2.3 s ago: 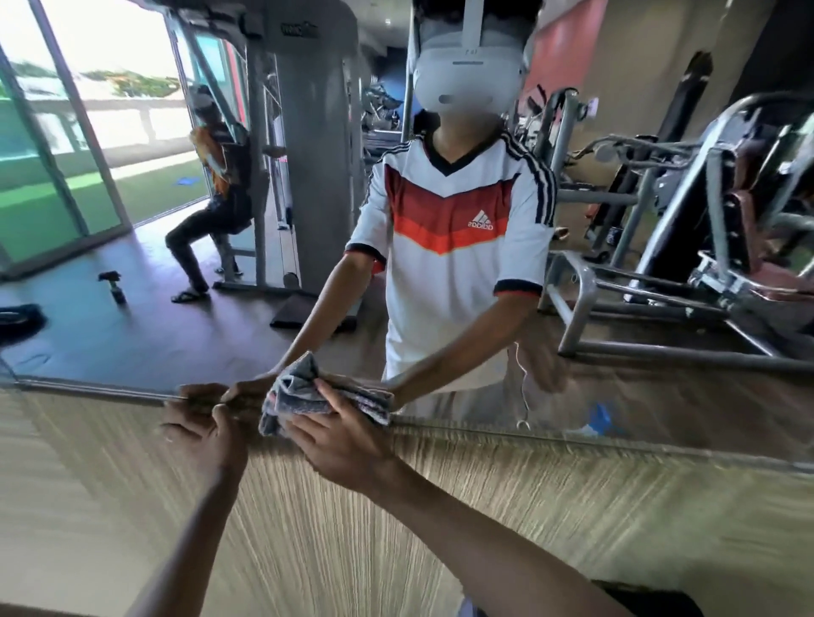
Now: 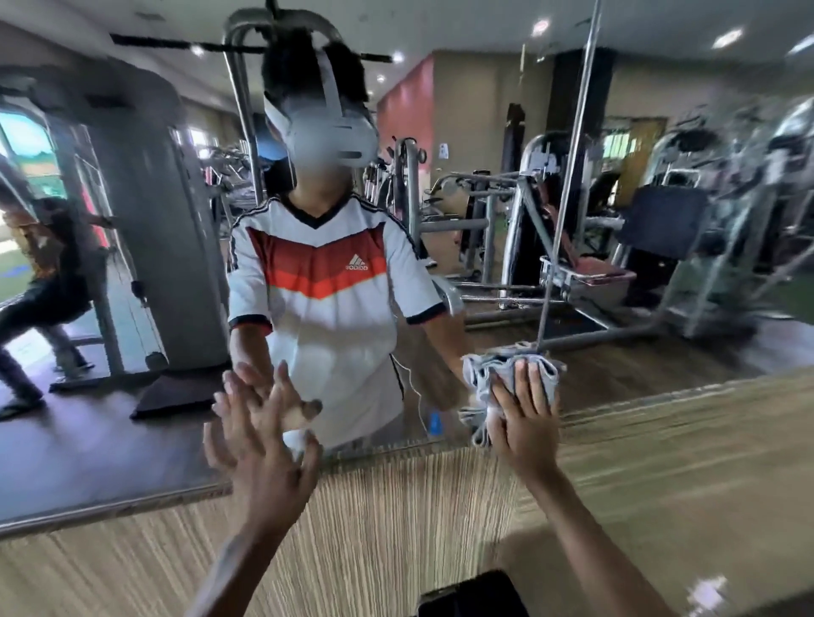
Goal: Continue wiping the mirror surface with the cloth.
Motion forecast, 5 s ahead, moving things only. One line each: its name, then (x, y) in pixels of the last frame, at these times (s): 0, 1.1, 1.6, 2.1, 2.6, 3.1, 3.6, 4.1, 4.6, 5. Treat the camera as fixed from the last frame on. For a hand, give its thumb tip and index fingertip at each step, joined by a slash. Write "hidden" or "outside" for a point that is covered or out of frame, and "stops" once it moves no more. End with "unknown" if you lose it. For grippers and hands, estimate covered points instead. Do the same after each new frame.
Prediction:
gray cleaning cloth: (513, 388) (463, 369) (480, 371) (509, 352) (515, 334) (546, 296) (545, 294) (534, 251) (540, 232) (528, 259)
left hand: (308, 434)/(263, 384) (363, 351)/(358, 301) (365, 352)/(361, 303) (365, 348)/(361, 300) (364, 347)/(362, 300) (367, 348)/(363, 300) (362, 326)/(356, 278) (365, 272)/(351, 210) (365, 274)/(352, 214) (363, 279)/(353, 217)
right hand: (495, 398)/(496, 361) (441, 385)/(451, 347) (456, 383)/(465, 341) (488, 363)/(508, 323) (491, 344)/(512, 300) (522, 309)/(554, 275) (518, 306)/(550, 271) (503, 265)/(539, 223) (508, 236)/(550, 201) (497, 272)/(525, 229)

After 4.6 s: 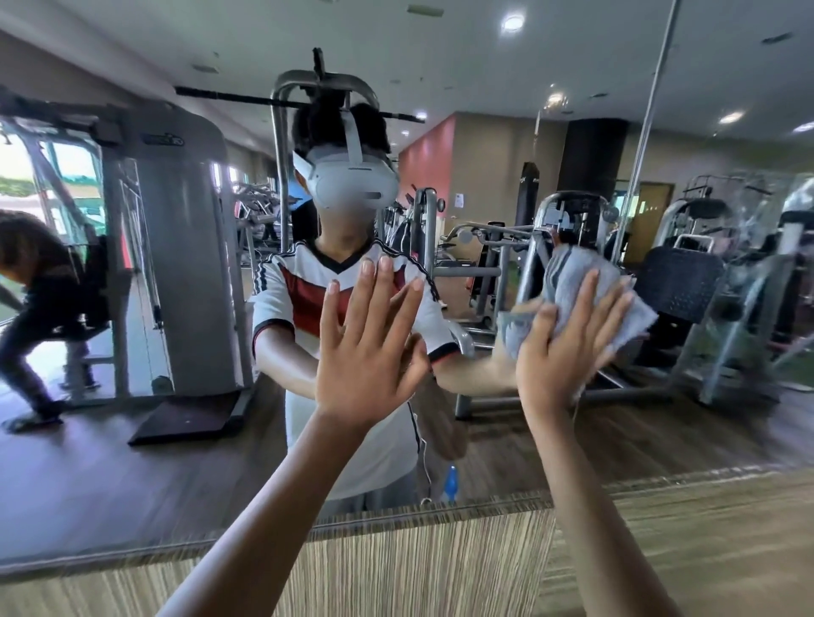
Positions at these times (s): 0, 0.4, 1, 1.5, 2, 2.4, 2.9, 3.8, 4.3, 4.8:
gray cleaning cloth: (586, 303) (573, 328) (603, 248) (623, 246) (608, 235) (588, 292) (566, 297) (571, 285) (572, 231) (593, 202)
left hand: (414, 331)/(409, 274) (411, 336)/(410, 277) (426, 265)/(428, 210) (452, 209)/(464, 134) (453, 207)/(463, 132) (452, 211)/(460, 137) (449, 212)/(458, 139) stops
right hand: (554, 304)/(596, 274) (541, 337)/(570, 298) (576, 252)/(620, 216) (591, 252)/(634, 217) (572, 245)/(615, 205) (556, 299)/(588, 258) (532, 307)/(567, 262) (542, 297)/(568, 252) (540, 243)/(569, 188) (561, 216)/(593, 160)

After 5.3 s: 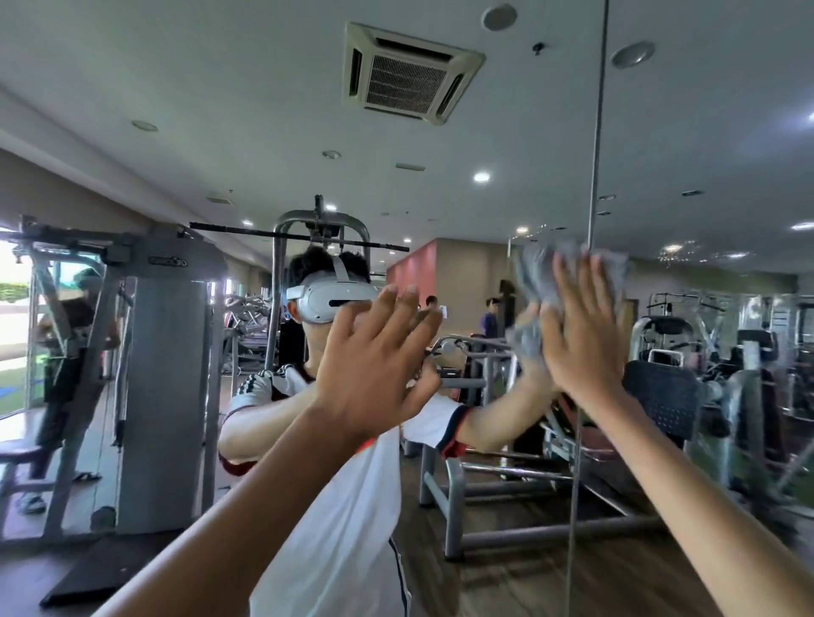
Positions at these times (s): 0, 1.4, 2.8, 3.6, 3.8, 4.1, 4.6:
gray cleaning cloth: (568, 290) (518, 240) (501, 169) (585, 72) (524, 102) (603, 52) (591, 9)
left hand: (424, 350)/(426, 304) (402, 275)/(391, 202) (432, 183)/(412, 138) (436, 140)/(402, 118) (437, 122)/(409, 106) (452, 131)/(426, 50) (434, 94)/(405, 66)
right hand: (550, 298)/(561, 251) (500, 257)/(506, 207) (475, 182)/(484, 132) (561, 68)/(589, 25) (511, 111)/(508, 61) (581, 45)/(606, 1) (569, 2)/outside

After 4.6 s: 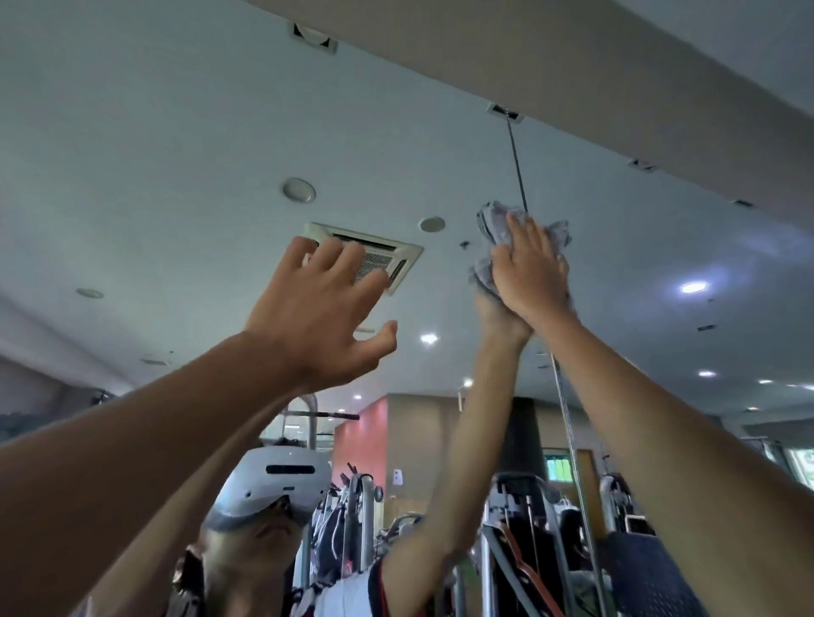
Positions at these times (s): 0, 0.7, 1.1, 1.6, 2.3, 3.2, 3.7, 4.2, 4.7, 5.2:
gray cleaning cloth: (521, 248) (490, 235) (499, 208) (500, 206) (361, 214) (274, 139) (183, 122) (10, 79) outside outside
left hand: (389, 324)/(358, 295) (385, 307)/(370, 235) (384, 303)/(370, 230) (379, 301)/(368, 230) (317, 313)/(329, 251) outside outside outside outside outside
right hand: (503, 243)/(513, 212) (472, 232)/(474, 197) (478, 197)/(490, 173) (483, 197)/(495, 167) (343, 220)/(331, 172) (230, 124)/(245, 89) (116, 99)/(154, 71) outside outside outside

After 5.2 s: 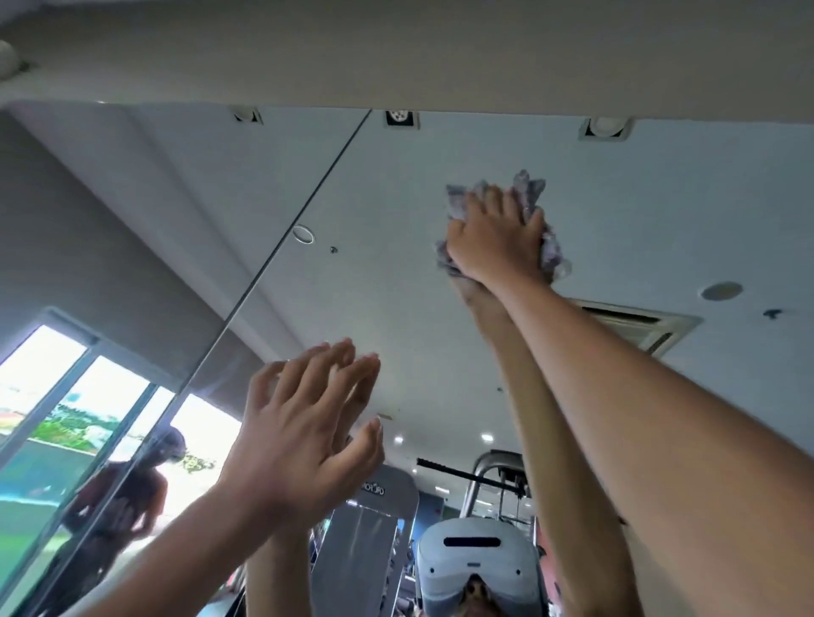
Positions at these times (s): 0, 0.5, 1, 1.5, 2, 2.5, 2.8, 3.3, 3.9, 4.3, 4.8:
gray cleaning cloth: (497, 224) (381, 218) (322, 255) (279, 288) (323, 316) (424, 323) (589, 275) (719, 316) outside outside outside
left hand: (369, 416)/(368, 361) (322, 390)/(270, 318) (305, 387)/(239, 330) (302, 386)/(241, 333) (309, 389)/(243, 337) (333, 423)/(303, 379) (400, 435)/(356, 374) (686, 496)/(626, 425) outside/(791, 412) outside outside
right hand: (459, 221)/(465, 192) (344, 216)/(351, 191) (276, 257)/(278, 224) (246, 300)/(231, 266) (307, 341)/(276, 303) (430, 352)/(387, 313) (572, 284)/(560, 236) (693, 330)/(659, 273) outside outside outside

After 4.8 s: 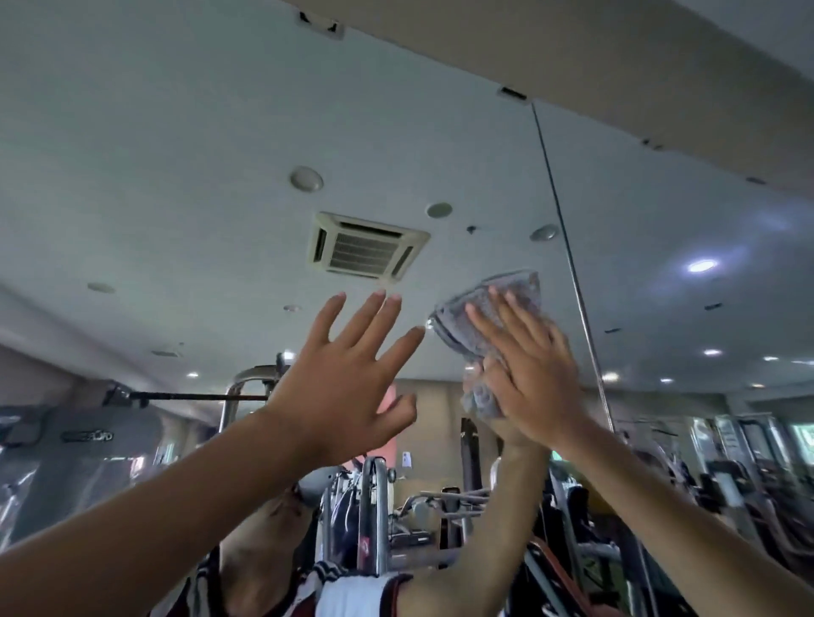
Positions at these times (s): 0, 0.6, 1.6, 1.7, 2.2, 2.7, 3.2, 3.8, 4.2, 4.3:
gray cleaning cloth: (491, 327) (539, 342) (388, 311) (391, 276) (331, 244) (313, 264) (187, 223) outside outside outside
left hand: (405, 390)/(397, 331) (404, 393)/(394, 338) outside/(39, 359) outside/(3, 352) outside outside outside outside outside outside
right hand: (489, 354)/(474, 300) (541, 362)/(523, 311) (382, 332)/(368, 278) (366, 280)/(379, 233) (295, 237)/(325, 193) (275, 266)/(305, 211) (129, 237)/(169, 179) outside outside outside

